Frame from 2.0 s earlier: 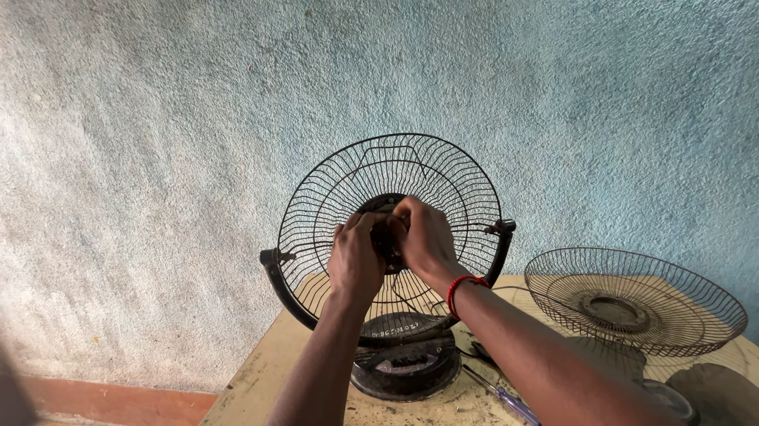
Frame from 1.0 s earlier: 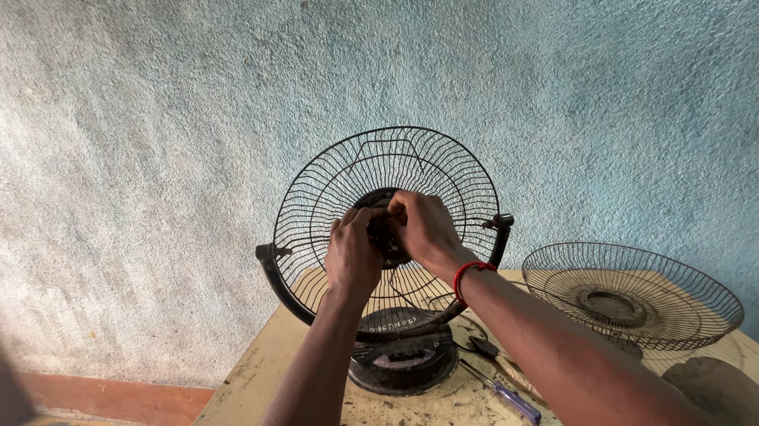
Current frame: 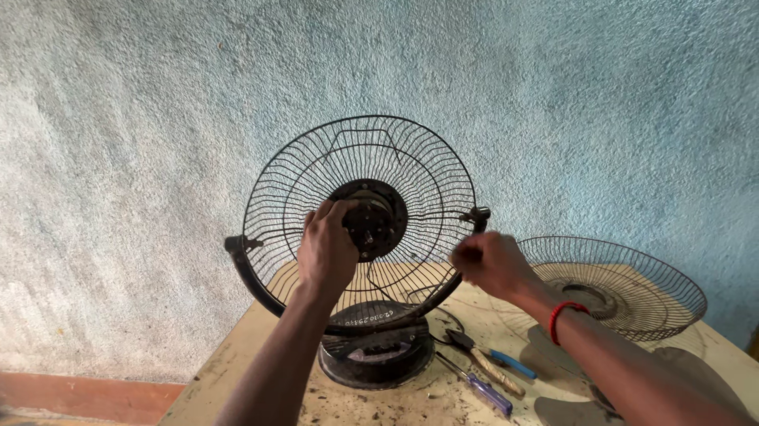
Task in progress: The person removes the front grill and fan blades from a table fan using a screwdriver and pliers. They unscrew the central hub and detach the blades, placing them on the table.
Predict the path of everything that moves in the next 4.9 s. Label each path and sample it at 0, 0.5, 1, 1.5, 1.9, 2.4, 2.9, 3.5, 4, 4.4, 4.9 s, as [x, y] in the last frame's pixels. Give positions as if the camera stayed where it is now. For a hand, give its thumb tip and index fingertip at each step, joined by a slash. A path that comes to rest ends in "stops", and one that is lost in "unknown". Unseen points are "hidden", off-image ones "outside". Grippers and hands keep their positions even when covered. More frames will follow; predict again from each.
pliers with blue and cream handles: [484, 356] [484, 356] [485, 354] [471, 362] [471, 362] [471, 362] [471, 362] [489, 347] [487, 356] [479, 352] [509, 364]
right hand: [455, 260]/[459, 263] [500, 346]/[502, 347] [510, 346]/[500, 348] [495, 351]/[487, 356] [504, 374]/[510, 378] [503, 377]/[511, 379] [487, 357]/[509, 373] [535, 347]/[544, 349] [498, 357]/[507, 358] [469, 350]/[482, 363] [431, 388]/[437, 385]

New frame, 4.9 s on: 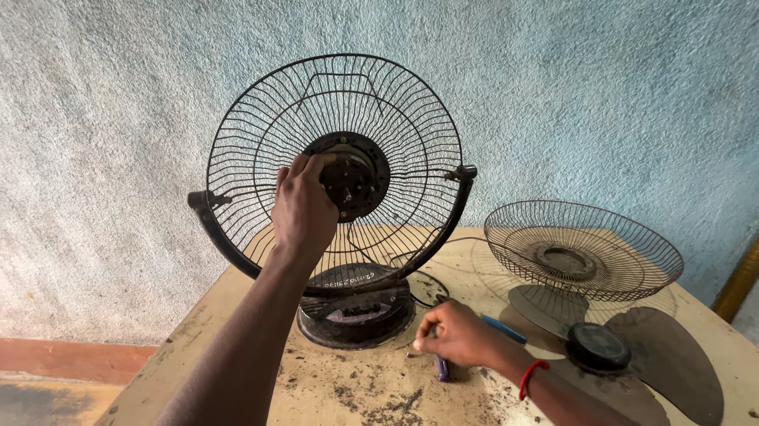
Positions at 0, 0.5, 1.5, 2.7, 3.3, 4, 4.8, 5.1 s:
grey three-blade fan propeller: [598, 348] [598, 348] [598, 348] [589, 241] [590, 246] [585, 290] [580, 294] [576, 293]
left hand: [320, 199]/[325, 163] [316, 197]/[325, 162] [340, 191]/[338, 154] [519, 283]/[501, 237] [557, 287]/[531, 242] [559, 331]/[522, 283] [572, 329]/[520, 296] [568, 330]/[516, 299]
right hand: [412, 350]/[419, 347] [406, 331]/[410, 336] [544, 328]/[556, 323] [626, 188]/[645, 211] [631, 206]/[643, 233] [648, 268]/[629, 273] [579, 288]/[569, 281] [576, 284]/[569, 277]

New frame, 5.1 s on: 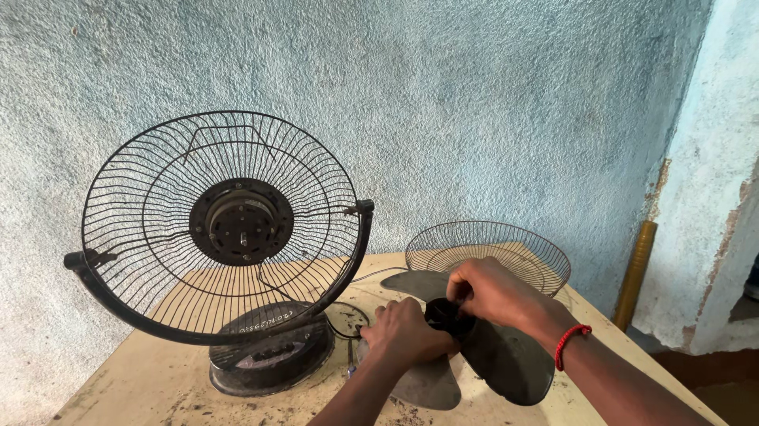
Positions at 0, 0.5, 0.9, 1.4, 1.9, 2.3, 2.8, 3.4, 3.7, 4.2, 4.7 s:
grey three-blade fan propeller: [448, 317] [416, 313] [412, 304] [420, 314] [452, 304] [453, 303] [463, 313] [484, 299] [516, 288] [553, 286] [530, 294]
left hand: [454, 351]/[415, 326] [421, 344]/[390, 326] [421, 332]/[388, 319] [424, 348]/[395, 333] [452, 338]/[420, 311] [454, 334]/[420, 306] [469, 352]/[429, 312] [503, 326]/[454, 311] [512, 299]/[473, 319] [477, 305]/[476, 323] [555, 333]/[496, 309]
right hand: [461, 307]/[455, 300] [538, 332]/[534, 331] [506, 337]/[518, 333] [517, 296]/[521, 305] [466, 288]/[464, 284] [461, 297]/[465, 292] [488, 354]/[484, 318] [507, 345]/[503, 300] [544, 332]/[538, 299] [577, 334]/[570, 285] [554, 340]/[548, 295]

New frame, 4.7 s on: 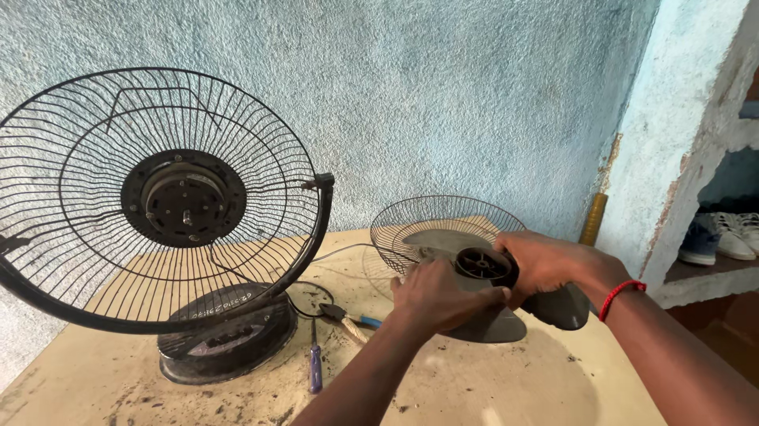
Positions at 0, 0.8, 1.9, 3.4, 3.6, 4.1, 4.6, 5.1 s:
grey three-blade fan propeller: [484, 265] [570, 295] [626, 308] [565, 326] [565, 322] [553, 313] [552, 313] [528, 320]
left hand: [506, 302]/[451, 282] [578, 395]/[528, 298] [569, 361]/[565, 358] [549, 312]/[539, 300] [534, 296]/[526, 282] [433, 302]/[435, 295] [333, 307]/[336, 301] [279, 327]/[276, 312]
right hand: [506, 309]/[501, 265] [589, 336]/[588, 295] [617, 335]/[647, 308] [559, 352]/[551, 315] [560, 352]/[556, 314] [556, 342]/[555, 297] [547, 307]/[526, 286] [463, 289]/[455, 281]

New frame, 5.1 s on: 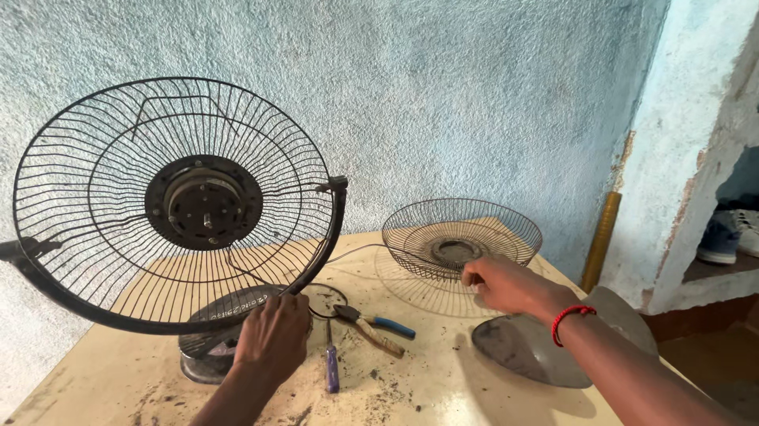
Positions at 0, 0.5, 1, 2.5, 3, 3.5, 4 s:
left hand: [296, 328]/[294, 313] [271, 328]/[271, 315] [268, 332]/[274, 317] [272, 321]/[266, 332] [359, 294]/[359, 297] [408, 271]/[413, 282] [477, 334]/[468, 333]
right hand: [474, 291]/[466, 283] [487, 283]/[478, 270] [498, 261]/[495, 243] [369, 327]/[373, 306] [373, 298]/[367, 285] [417, 274]/[414, 270] [520, 271]/[520, 271]

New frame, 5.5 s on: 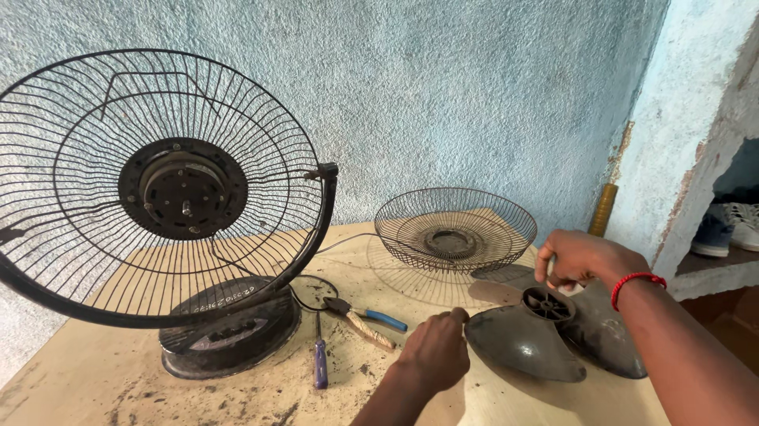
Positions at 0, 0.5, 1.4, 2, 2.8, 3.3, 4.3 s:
pliers with blue and cream handles: [361, 318] [361, 318] [354, 324] [344, 294] [144, 255] [114, 262] [102, 253]
left hand: [457, 339]/[462, 324] [370, 291]/[379, 274] [212, 271]/[211, 248] [166, 260]/[151, 241] [173, 263]/[199, 270] [156, 274]/[174, 275] [123, 254]/[146, 264]
right hand: [554, 285]/[543, 282] [437, 287]/[439, 282] [373, 343]/[397, 333] [371, 259]/[387, 294] [216, 235]/[222, 270] [198, 240]/[190, 283] [179, 251]/[139, 289]

